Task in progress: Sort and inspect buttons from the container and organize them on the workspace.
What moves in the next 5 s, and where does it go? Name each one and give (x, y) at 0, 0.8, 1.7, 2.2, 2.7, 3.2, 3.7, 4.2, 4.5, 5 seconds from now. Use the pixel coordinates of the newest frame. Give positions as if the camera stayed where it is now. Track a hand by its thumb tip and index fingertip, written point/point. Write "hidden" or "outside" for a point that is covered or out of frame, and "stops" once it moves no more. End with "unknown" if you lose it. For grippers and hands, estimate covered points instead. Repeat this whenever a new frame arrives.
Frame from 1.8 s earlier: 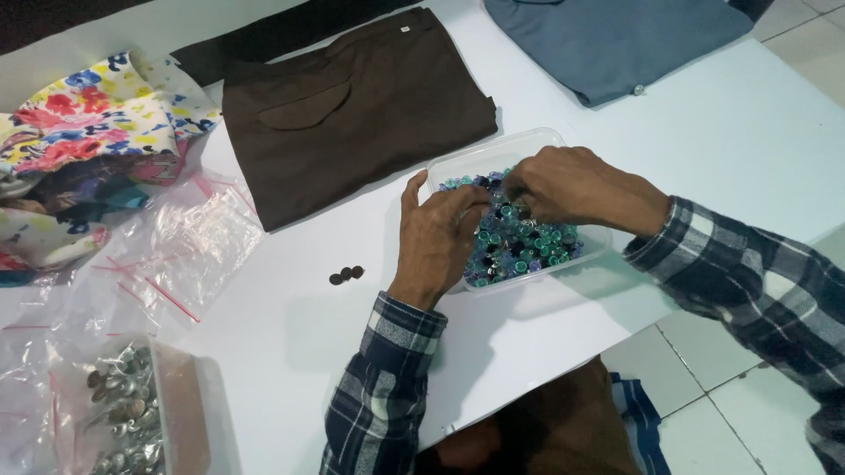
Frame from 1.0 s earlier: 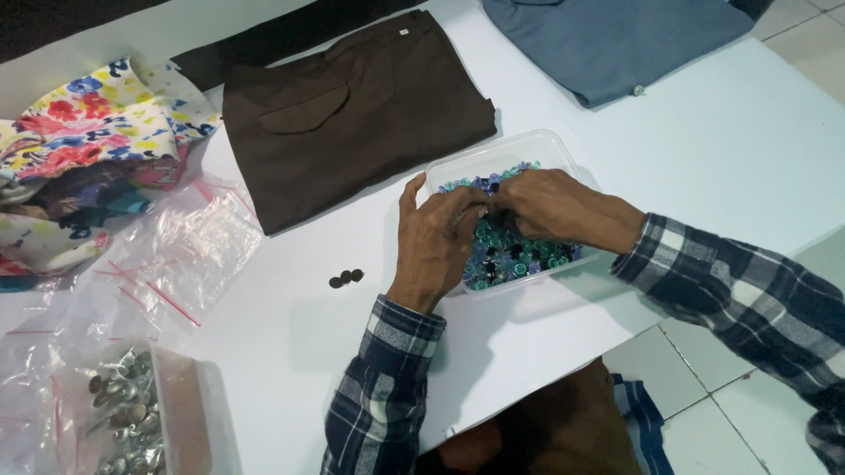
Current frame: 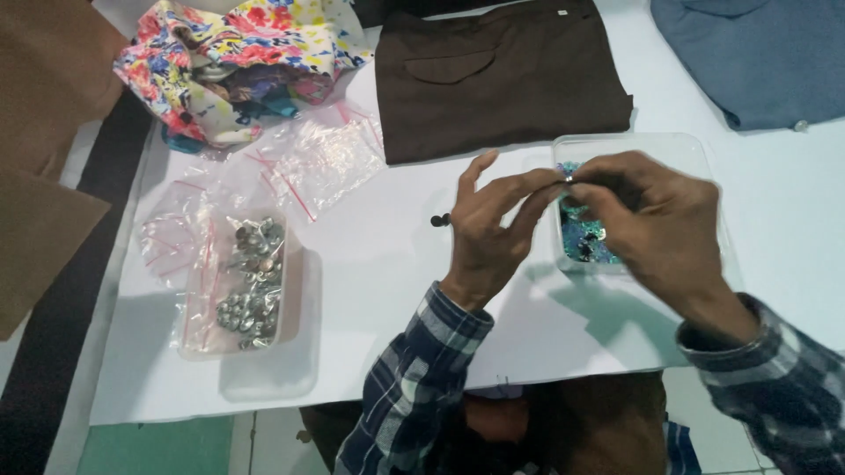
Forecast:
dark brown round button: (574, 181) (438, 228) (448, 219) (498, 224) stops
dark brown round button: (564, 181) (428, 227) (458, 241) stops
left hand: (553, 191)/(555, 179) (416, 231)/(421, 223) (421, 240)/(416, 224) (583, 216)/(600, 209) (605, 219)/(625, 219) (605, 223)/(627, 226) (608, 224)/(632, 225) (614, 223)/(641, 209) (635, 224)/(652, 194) (635, 215)/(648, 203)
right hand: (571, 189)/(575, 175) (440, 230)/(436, 222) (446, 235)/(448, 215) (641, 216)/(628, 207) (657, 188)/(644, 181) (676, 216)/(667, 215) (669, 213)/(659, 211) (656, 205)/(662, 211) (660, 204)/(643, 216) (661, 220)/(645, 216)

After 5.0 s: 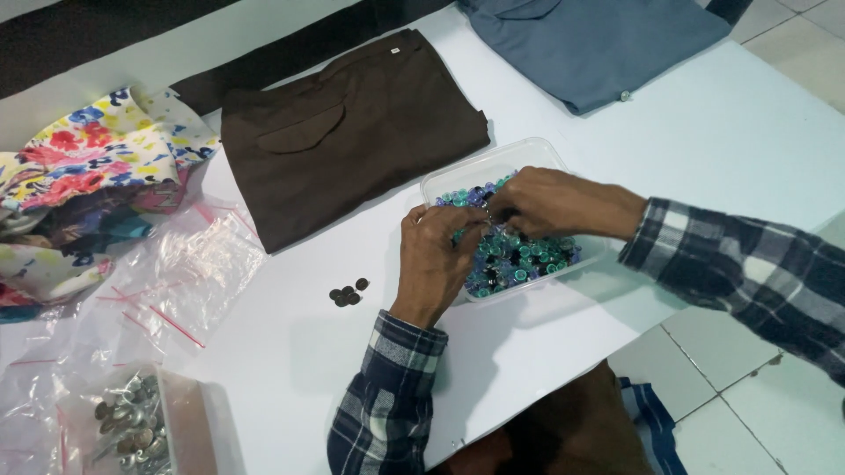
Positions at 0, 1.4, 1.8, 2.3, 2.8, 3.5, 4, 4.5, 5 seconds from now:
right hand: (508, 224)/(496, 222) (501, 213)/(482, 220) (542, 215)/(532, 212) (534, 213)/(524, 218) (501, 224)/(485, 223) (513, 229)/(508, 226) (506, 216)/(491, 223) (545, 211)/(533, 214) (549, 211)/(535, 213)

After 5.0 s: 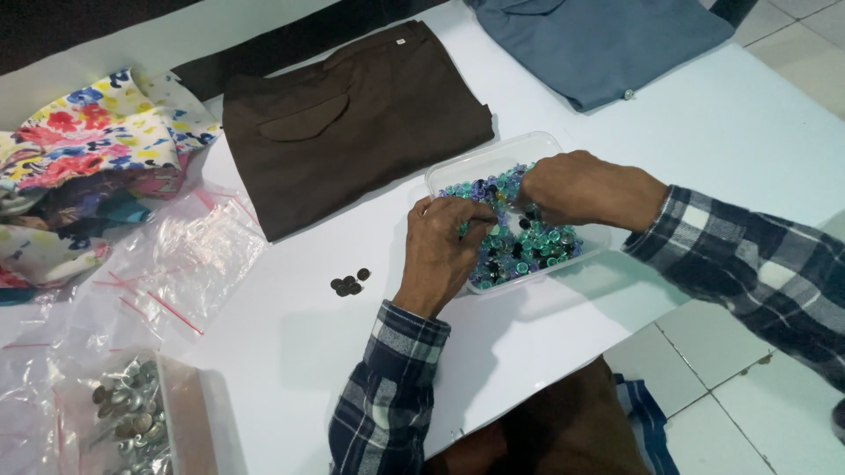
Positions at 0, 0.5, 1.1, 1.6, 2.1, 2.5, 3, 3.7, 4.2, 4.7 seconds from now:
right hand: (550, 204)/(536, 205) (547, 197)/(531, 195) (539, 180)/(502, 182) (539, 190)/(522, 189) (526, 195)/(514, 195) (517, 202)/(508, 203) (523, 198)/(513, 192) (527, 183)/(513, 186) (512, 199)/(501, 191) (527, 193)/(516, 191)

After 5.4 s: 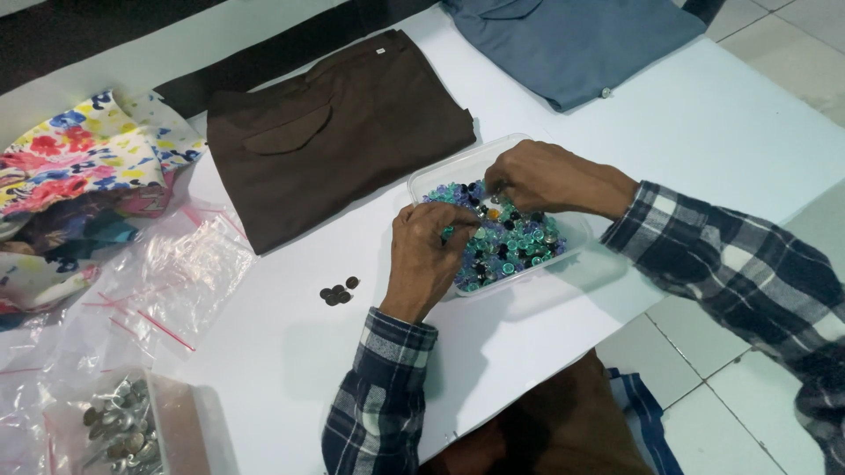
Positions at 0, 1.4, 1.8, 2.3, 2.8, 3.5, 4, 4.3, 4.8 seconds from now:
dark brown round button: hidden hidden hidden hidden hidden hidden hidden (468, 212) (390, 250)
dark brown round button: hidden hidden hidden hidden hidden hidden (484, 206) (472, 206) (395, 246)
left hand: (470, 229)/(480, 220) (468, 228)/(478, 220) (469, 228)/(477, 219) (469, 228)/(477, 220) (470, 228)/(479, 220) (468, 228)/(478, 219) (467, 225)/(475, 216) (465, 219)/(466, 209) (388, 254)/(387, 261)
right hand: (505, 189)/(494, 191) (530, 207)/(511, 209) (550, 191)/(534, 204) (531, 196)/(510, 199) (542, 202)/(521, 207) (499, 215)/(496, 211) (488, 205)/(479, 203) (481, 207)/(465, 199) (409, 249)/(390, 235)

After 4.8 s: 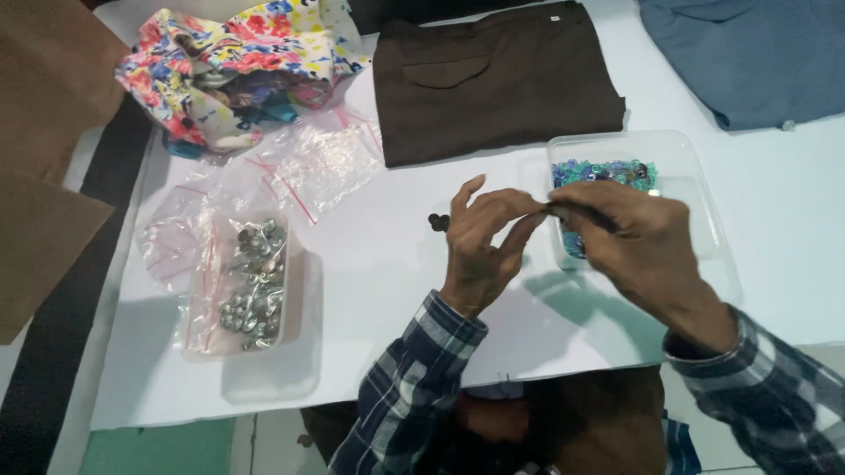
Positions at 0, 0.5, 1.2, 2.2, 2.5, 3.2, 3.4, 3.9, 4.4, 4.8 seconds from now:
dark brown round button: (544, 207) (440, 241) (439, 237) (444, 236) (445, 235) (444, 237) (444, 237) (446, 238) (469, 239) (469, 239)
dark brown round button: (553, 205) (461, 232) (455, 236) (455, 235) (455, 236) (454, 236) (455, 236) (457, 237) (478, 239) (478, 239)
left hand: (539, 211)/(537, 216) (435, 241)/(439, 236) (439, 243)/(434, 232) (444, 243)/(436, 235) (444, 243)/(437, 236) (443, 244)/(435, 239) (444, 244)/(436, 238) (446, 244)/(438, 239) (450, 242)/(443, 234) (615, 236)/(624, 221)
right hand: (565, 213)/(554, 192) (472, 233)/(462, 225) (467, 234)/(460, 227) (466, 239)/(467, 230) (468, 238)/(467, 231) (467, 237)/(468, 225) (467, 237)/(469, 227) (465, 237)/(470, 228) (478, 239)/(479, 224) (669, 197)/(649, 189)

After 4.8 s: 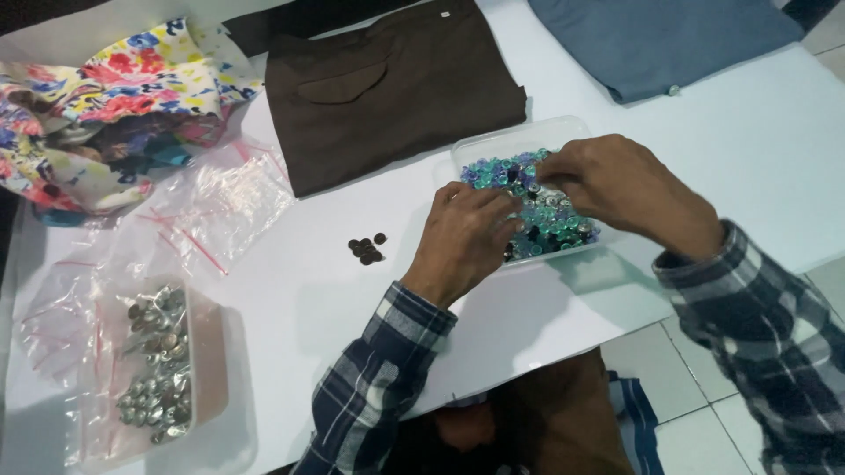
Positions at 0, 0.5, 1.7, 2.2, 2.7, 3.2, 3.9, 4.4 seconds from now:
dark brown round button: hidden hidden hidden (542, 208) (546, 201) (542, 191) (369, 256) (368, 241)
dark brown round button: hidden hidden hidden (551, 209) (556, 198) (549, 187) (384, 241) (377, 236)
left hand: (517, 224)/(521, 207) (519, 220)/(527, 218) (529, 224)/(536, 218) (542, 214)/(545, 197) (540, 211)/(545, 189) (543, 200)/(542, 182) (370, 264)/(372, 249) (362, 241)/(370, 235)
right hand: (554, 178)/(538, 173) (568, 199)/(563, 197) (560, 213)/(558, 215) (555, 214)/(544, 202) (567, 206)/(547, 192) (555, 188)/(541, 182) (389, 243)/(380, 233) (381, 238)/(376, 233)

